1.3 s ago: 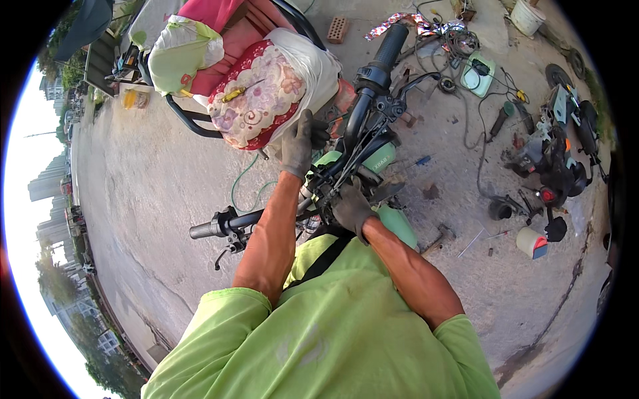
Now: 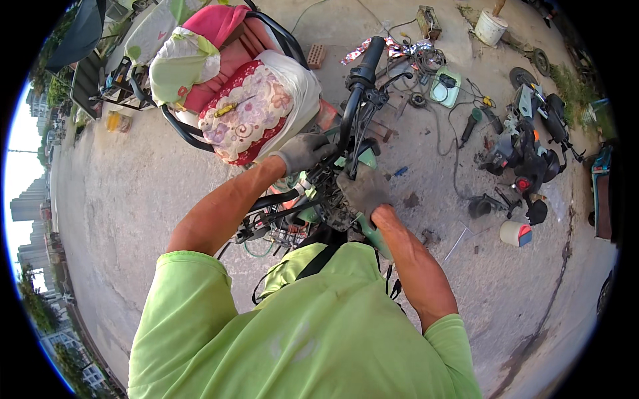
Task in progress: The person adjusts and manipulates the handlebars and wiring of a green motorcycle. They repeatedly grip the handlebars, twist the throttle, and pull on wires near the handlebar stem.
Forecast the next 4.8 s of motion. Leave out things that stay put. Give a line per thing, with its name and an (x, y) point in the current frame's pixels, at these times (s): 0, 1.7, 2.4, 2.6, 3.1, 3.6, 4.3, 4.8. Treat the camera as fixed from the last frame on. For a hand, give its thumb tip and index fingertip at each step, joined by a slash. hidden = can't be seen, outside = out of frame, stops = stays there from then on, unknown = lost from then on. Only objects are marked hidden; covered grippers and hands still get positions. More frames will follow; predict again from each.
left hand: (332, 151)/(327, 146) (310, 179)/(307, 175) (306, 183)/(306, 178) (309, 180)/(305, 178) (299, 181)/(304, 178) (307, 184)/(305, 182) (292, 170)/(291, 169) (316, 152)/(318, 153)
right hand: (341, 172)/(354, 177) (331, 196)/(340, 186) (322, 192)/(336, 186) (322, 193)/(335, 188) (322, 197)/(334, 191) (321, 196)/(333, 192) (323, 195)/(336, 191) (329, 194)/(341, 184)

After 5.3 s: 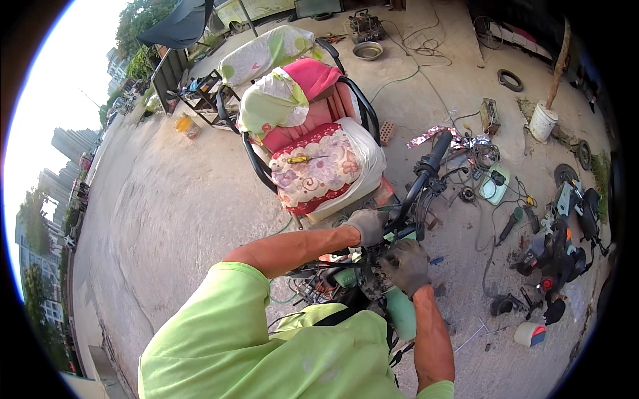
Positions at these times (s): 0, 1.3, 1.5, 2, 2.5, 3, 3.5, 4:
black motorcycle handlebar: (379, 239) (365, 245) (362, 243) (361, 241) (362, 241) (364, 241) (363, 240) (343, 238)
left hand: (379, 229)/(381, 223) (311, 252)/(313, 240) (316, 253)/(315, 241) (321, 251)/(317, 243) stops
right hand: (383, 262)/(389, 259) (371, 239)/(382, 228) (375, 239)/(390, 232) (380, 240)/(397, 238) (376, 239)/(394, 245) (377, 238)/(389, 241) (378, 240)/(389, 245) (398, 231)/(404, 233)

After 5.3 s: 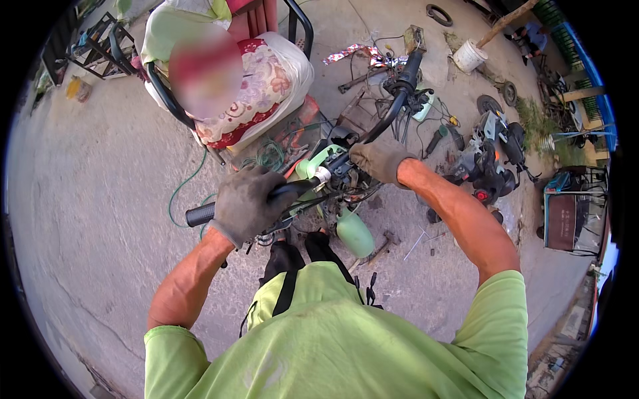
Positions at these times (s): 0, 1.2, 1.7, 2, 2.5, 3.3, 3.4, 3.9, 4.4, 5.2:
right hand: (357, 158)/(357, 156) (352, 151)/(356, 173) (354, 145)/(348, 161) (353, 147)/(339, 155) (354, 153)/(342, 158) (352, 145)/(353, 153) (356, 151)/(355, 158) (355, 157)/(357, 162) (358, 160)/(360, 159) (354, 158)/(360, 156)

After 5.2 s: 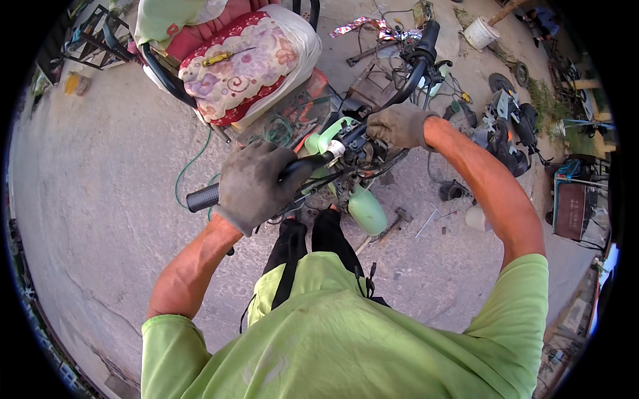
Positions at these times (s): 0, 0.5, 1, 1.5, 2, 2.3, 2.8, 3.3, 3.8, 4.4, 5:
right hand: (370, 131)/(375, 129) (365, 130)/(374, 129) (363, 129)/(371, 136) (366, 126)/(369, 148) (366, 126)/(371, 149) (370, 124)/(376, 142) (370, 124)/(371, 142) (367, 125)/(362, 142) (364, 124)/(353, 137) stops

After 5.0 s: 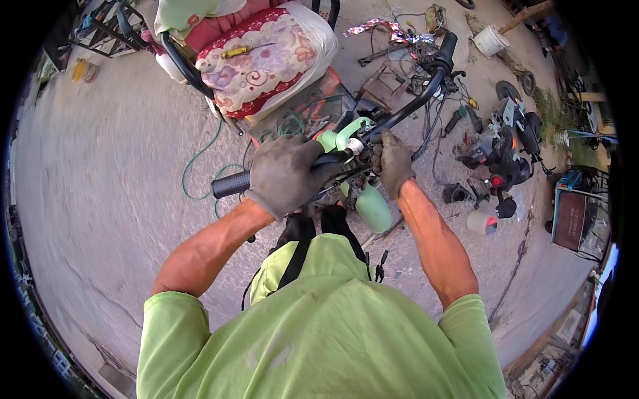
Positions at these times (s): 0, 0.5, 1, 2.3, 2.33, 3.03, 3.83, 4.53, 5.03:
right hand: (384, 128)/(374, 138) (384, 129)/(380, 136) (376, 139)/(379, 138) (380, 138)/(379, 136) (380, 138)/(378, 135) (370, 138)/(380, 145) (378, 118)/(380, 143) (393, 126)/(375, 144) (373, 133)/(363, 145)

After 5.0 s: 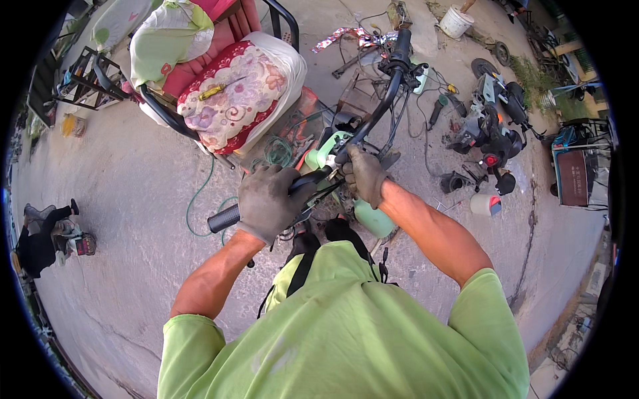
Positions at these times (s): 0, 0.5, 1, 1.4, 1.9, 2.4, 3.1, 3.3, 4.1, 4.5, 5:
left hand: (310, 188)/(297, 180) (309, 189)/(297, 181) (312, 189)/(297, 181) (309, 190)/(295, 181) (309, 190)/(295, 181) (295, 189)/(285, 169) (251, 208)/(245, 206) (248, 212)/(241, 206) (250, 214)/(240, 208) (250, 212)/(241, 206) (244, 211)/(240, 197)
right hand: (348, 146)/(341, 160) (350, 136)/(356, 139) (358, 152)/(363, 157) (352, 150)/(359, 157) (349, 149)/(356, 152) (353, 150)/(357, 150) (414, 35)/(425, 35) (390, 32)/(408, 34) (396, 38)/(385, 28) stops

